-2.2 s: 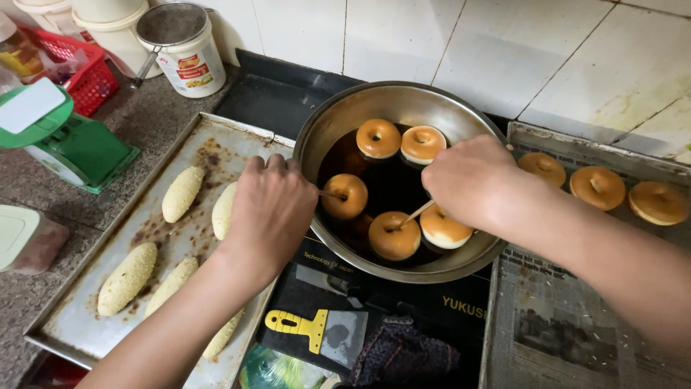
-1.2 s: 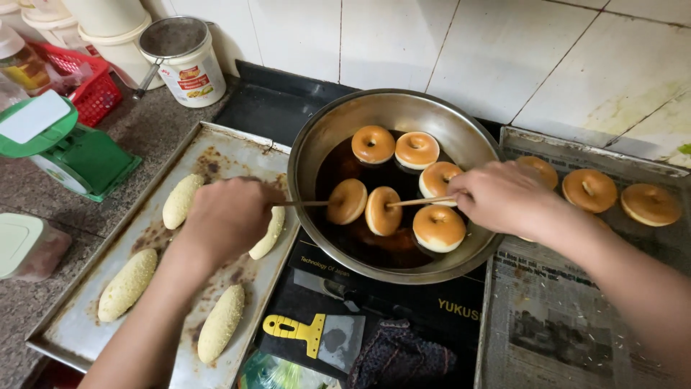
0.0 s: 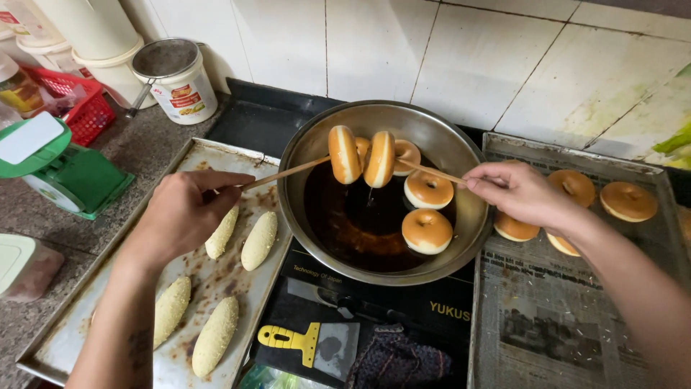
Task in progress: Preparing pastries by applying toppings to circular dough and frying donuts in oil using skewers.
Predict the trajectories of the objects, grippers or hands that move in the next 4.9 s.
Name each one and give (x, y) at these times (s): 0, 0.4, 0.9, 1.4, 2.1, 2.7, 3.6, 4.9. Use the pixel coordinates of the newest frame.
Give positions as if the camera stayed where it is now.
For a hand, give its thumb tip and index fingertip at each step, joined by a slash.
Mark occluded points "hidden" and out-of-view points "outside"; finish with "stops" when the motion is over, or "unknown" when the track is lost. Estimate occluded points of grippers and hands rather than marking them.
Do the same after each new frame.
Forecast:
wooden skewer: (289, 172) (289, 174) (290, 172) (291, 175) (311, 189) (303, 162) (301, 176) (431, 277)
wooden skewer: (432, 171) (438, 168) (437, 171) (434, 175) (430, 181) (451, 156) (459, 155) (533, 226)
fried ring donut: (344, 155) (341, 158) (341, 157) (343, 160) (358, 172) (354, 136) (347, 150) (443, 229)
fried ring donut: (379, 159) (383, 155) (383, 158) (381, 162) (384, 167) (396, 138) (406, 138) (490, 203)
left hand: (230, 199)/(245, 183) (231, 198)/(245, 183) (230, 197)/(245, 182) (232, 196)/(245, 181) (270, 216)/(282, 198) (243, 203)/(264, 178) (248, 223)/(261, 199) (394, 336)/(408, 303)
right hand: (473, 189)/(462, 185) (477, 184)/(467, 182) (476, 187)/(466, 184) (473, 191)/(464, 187) (466, 197)/(458, 196) (493, 178)/(482, 179) (497, 180)/(488, 177) (567, 252)/(552, 249)

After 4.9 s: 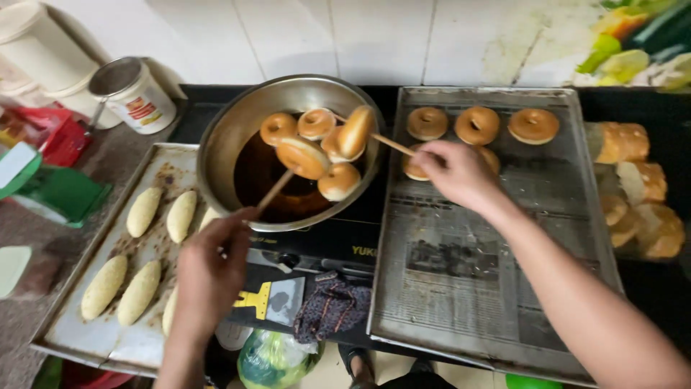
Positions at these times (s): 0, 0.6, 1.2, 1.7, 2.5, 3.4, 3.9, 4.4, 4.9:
wooden skewer: (274, 191) (397, 239) (406, 205) (408, 194) (359, 151) (244, 121) (245, 135) (256, 152) (261, 156)
wooden skewer: (393, 144) (605, 216) (587, 191) (572, 166) (577, 140) (370, 149) (363, 160) (351, 159) (313, 159)
fried ring donut: (302, 158) (418, 221) (413, 204) (414, 199) (421, 199) stops
fried ring donut: (355, 132) (567, 191) (553, 179) (539, 168) (544, 157) (532, 150) stops
fried ring donut: (279, 129) (279, 129) (279, 129) (279, 129) (279, 129) (284, 125) (285, 137) (290, 160) (299, 166)
fried ring donut: (339, 180) (339, 180) (339, 180) (339, 180) (339, 180) (349, 176) (346, 181) (341, 184) (327, 188)
left hand: (244, 239)/(255, 213) (359, 274)/(379, 248) (382, 213)/(379, 220) (375, 202)/(370, 212) (327, 170)/(323, 169) (208, 121)/(216, 127) (211, 136)/(216, 143) (223, 144)/(227, 153) (226, 149)/(232, 159)
right hand: (421, 160)/(415, 161) (641, 247)/(634, 245) (618, 206)/(617, 209) (612, 170)/(605, 180) (626, 126)/(635, 140) (397, 144)/(406, 158) (386, 157)/(400, 168) (380, 150)/(393, 164) (325, 139)/(350, 145)

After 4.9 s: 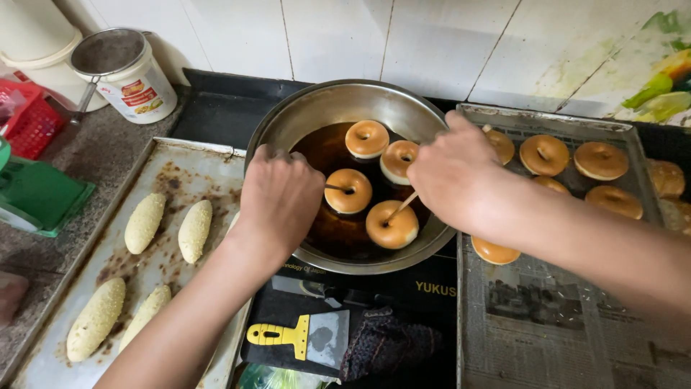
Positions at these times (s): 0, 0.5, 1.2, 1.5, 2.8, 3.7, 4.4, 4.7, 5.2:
wooden skewer: (334, 188) (332, 191) (337, 197) (327, 195) (305, 161) (299, 163) (296, 165) stops
wooden skewer: (408, 201) (397, 207) (396, 206) (416, 194) (457, 156) (450, 154) (445, 159) (443, 161) (439, 165)
fried ring donut: (348, 190) (343, 193) (349, 200) (350, 198) (365, 143) (355, 146) (351, 149) (350, 151) (347, 153)
fried ring donut: (392, 224) (393, 220) (395, 217) (396, 211) (406, 147) (397, 147) (394, 153) (393, 155) (389, 157)
left hand: (296, 177)/(296, 186) (295, 181)/(294, 188) (298, 186)/(299, 191) (289, 186)/(292, 195) (251, 185)/(262, 169) (243, 187)/(257, 170) (245, 189)/(257, 172) (245, 193)/(260, 177) (245, 200)/(258, 185)
right hand: (429, 181)/(458, 192) (407, 176)/(422, 183) (408, 168)/(413, 176) (447, 175)/(465, 190) (503, 172)/(497, 171) (494, 170)/(490, 168) (488, 173)/(486, 176) (487, 176)/(478, 177) (480, 182)/(473, 184)

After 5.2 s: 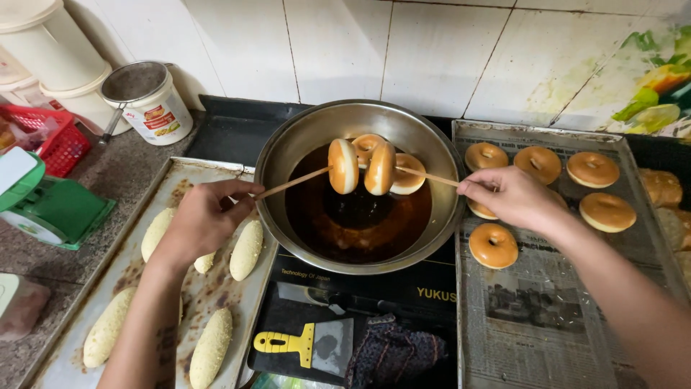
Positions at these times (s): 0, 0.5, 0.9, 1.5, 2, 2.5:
wooden skewer: (295, 182) (299, 180) (294, 183) (307, 195) (313, 191) (324, 189)
wooden skewer: (429, 176) (425, 167) (420, 165) (428, 174) (439, 152) (450, 148)
fried ring donut: (342, 166) (344, 162) (336, 160) (350, 177) (356, 165) (363, 156)
fried ring donut: (380, 169) (374, 156) (370, 158) (375, 166) (389, 147) (399, 142)
left hand: (249, 211)/(261, 197) (255, 211)/(267, 195) (255, 216)/(267, 196) (271, 223)/(281, 207) (276, 243)/(284, 217) (287, 244)/(290, 218)
right hand: (467, 191)/(462, 193) (459, 181)/(454, 182) (459, 183)/(451, 180) (459, 183)/(451, 187) (483, 165)/(474, 165) (496, 161)/(486, 167)

